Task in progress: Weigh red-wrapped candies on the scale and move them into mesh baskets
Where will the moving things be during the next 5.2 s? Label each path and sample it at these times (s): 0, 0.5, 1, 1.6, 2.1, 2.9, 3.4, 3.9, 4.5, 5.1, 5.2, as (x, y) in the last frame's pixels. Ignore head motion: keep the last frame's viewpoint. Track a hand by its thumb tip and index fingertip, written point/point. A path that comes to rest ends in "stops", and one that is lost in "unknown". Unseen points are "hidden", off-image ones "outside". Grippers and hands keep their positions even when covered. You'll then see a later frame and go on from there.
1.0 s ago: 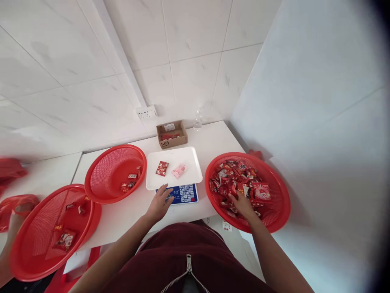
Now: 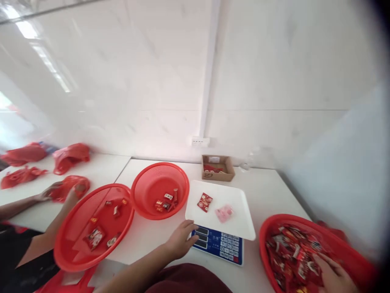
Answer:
red candy packet with white emblem: hidden (196, 223) (197, 229) (190, 230) (194, 230) (214, 206) stops
orange-red candy with yellow lettering: hidden hidden hidden hidden hidden hidden (197, 240) (198, 244) (217, 220) stops
small red and white candy: hidden hidden hidden hidden hidden (191, 236) (193, 253) (191, 255) (191, 244) (198, 227) (196, 214)
left hand: (198, 236)/(200, 228) (192, 208)/(206, 223) (193, 211)/(205, 223) (188, 211)/(194, 216) (194, 218)/(197, 220) (191, 225)/(194, 223) (199, 248)/(203, 244) (196, 254)/(202, 249) (191, 244)/(192, 231) (198, 226)/(196, 224) (196, 217)/(195, 215)

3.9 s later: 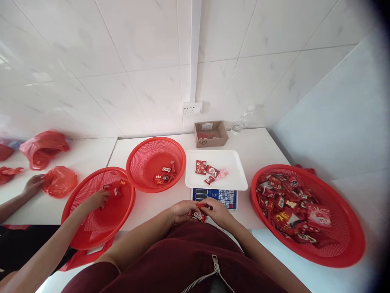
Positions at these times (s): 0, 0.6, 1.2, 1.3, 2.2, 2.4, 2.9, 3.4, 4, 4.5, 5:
orange-red candy with yellow lettering: (202, 205) (216, 183) stops
small red and white candy: (197, 215) (195, 206) (200, 192) (196, 182) (204, 178) stops
left hand: (201, 213)/(205, 208) (195, 206)/(194, 196) (200, 191)/(197, 190) (196, 184)/(195, 183) (202, 182)/(201, 170) (204, 181)/(204, 170) (200, 209)/(198, 199) (187, 239)/(187, 227) (188, 256)/(193, 244) (186, 237)/(188, 227) (192, 221)/(193, 211)
right hand: (201, 207)/(197, 206) (220, 184)/(220, 180) (206, 193)/(206, 194) (213, 191)/(211, 189) (224, 174)/(218, 170) (224, 174)/(218, 170) (221, 180)/(218, 182) (242, 222)/(238, 222) (251, 250)/(245, 243) (271, 214)/(262, 211) (276, 203)/(276, 195)

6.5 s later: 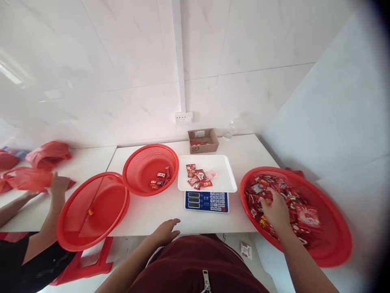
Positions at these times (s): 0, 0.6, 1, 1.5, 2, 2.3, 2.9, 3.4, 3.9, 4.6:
red mesh basket: (151, 169) (151, 169) (151, 169) (149, 175) (119, 230) (96, 227) (90, 221) (89, 204) stops
red mesh basket: (93, 211) (93, 211) (91, 213) (87, 199) (114, 167) (146, 170) stops
pink candy packet: (211, 174) (211, 174) (211, 174) (211, 174) (211, 174) (211, 174) (211, 174) (208, 171) (205, 168) (148, 176)
small dark red candy: (197, 186) (197, 186) (197, 186) (197, 186) (197, 186) (197, 186) (197, 186) (197, 186) (197, 186) (189, 179)
red candy packet with white emblem: (200, 174) (200, 174) (200, 174) (200, 174) (200, 174) (200, 174) (200, 174) (200, 174) (200, 174) (185, 172)
orange-red candy with yellow lettering: (207, 184) (207, 184) (207, 184) (207, 184) (207, 184) (207, 184) (207, 184) (207, 183) (205, 166) hidden
left hand: (178, 232)/(181, 221) (137, 201)/(126, 194) (136, 185)/(121, 181) (125, 179)/(121, 176) (118, 188)/(126, 180) (117, 188)/(128, 183) (122, 210)/(122, 195) (132, 206)/(126, 191) (153, 205)/(154, 190) (152, 205)/(156, 192)
right hand: (262, 196)/(268, 187) (235, 207)/(239, 195) (241, 215)/(247, 203) (245, 218)/(248, 204) (246, 218)/(248, 206) (245, 218)/(247, 205) (214, 187)/(214, 177) (207, 181)/(203, 172) (200, 167)/(203, 164) (187, 180)/(188, 171)

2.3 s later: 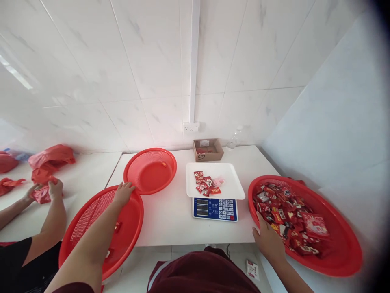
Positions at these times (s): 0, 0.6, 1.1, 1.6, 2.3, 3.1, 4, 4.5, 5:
red mesh basket: (102, 234) (98, 226) (96, 207) stops
pink candy packet: (218, 181) (218, 181) (216, 178) (215, 175) (156, 181) stops
red patterned square candy packet: (199, 177) (199, 177) (199, 177) (199, 177) (197, 178) (181, 168) (164, 169) stops
small dark red candy: (205, 192) (205, 192) (205, 192) (205, 192) (199, 185) hidden hidden hidden hidden
red candy packet with white emblem: (208, 181) (208, 181) (208, 181) (208, 181) (194, 178) (179, 175) (147, 186) stops
orange-red candy with yellow lettering: (215, 190) (215, 190) (215, 190) (214, 173) hidden hidden hidden hidden hidden
small red and white candy: (200, 188) (200, 188) (200, 188) (200, 188) (198, 183) (184, 171) (193, 177) (167, 193) (167, 193)
left hand: (126, 192)/(136, 188) (131, 215)/(130, 199) (141, 211)/(136, 195) (162, 211)/(163, 195) (161, 211)/(164, 198) (161, 211)/(165, 198) unknown
right hand: (256, 225)/(257, 213) (224, 194)/(223, 184) (216, 188)/(211, 179) (210, 173)/(211, 170) (195, 186)/(196, 177) (182, 160)/(179, 162) (191, 181)/(192, 176) (220, 187)/(222, 181) (263, 215)/(262, 214)

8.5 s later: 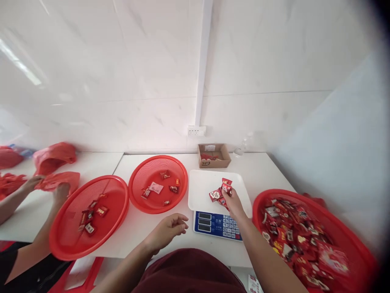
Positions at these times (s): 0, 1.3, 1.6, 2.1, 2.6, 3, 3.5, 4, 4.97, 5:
handful of red candy packets: (221, 193) (216, 197) stops
left hand: (188, 228)/(189, 222) (178, 231)/(179, 225) (179, 231)/(180, 226) (179, 231)/(180, 225) (180, 232)/(181, 226) (180, 233)/(181, 228) (181, 232)/(182, 227) (187, 231)/(187, 227) stops
right hand: (222, 189)/(225, 188) (226, 196)/(227, 191) (201, 205)/(198, 196) (218, 206)/(215, 197) (218, 203)/(213, 197) (219, 208)/(212, 202) (263, 211)/(263, 205) (265, 234)/(264, 228) (284, 228)/(279, 222) (284, 226)/(280, 220)

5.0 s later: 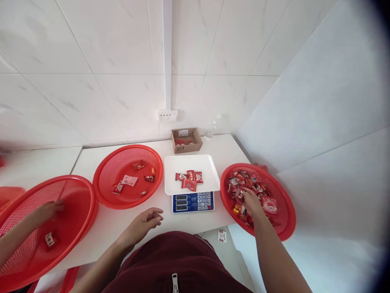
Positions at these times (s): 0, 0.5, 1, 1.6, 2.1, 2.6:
small dark red and white candy: hidden (207, 185) (197, 183) stops
left hand: (163, 218)/(164, 214) (163, 220)/(163, 215) (159, 224)/(160, 218) (158, 226)/(159, 220) (161, 226)/(161, 220) (162, 226)/(163, 220)
right hand: (242, 192)/(239, 187) (210, 184)/(207, 178) (202, 184)/(199, 178) (232, 190)/(233, 185) unknown

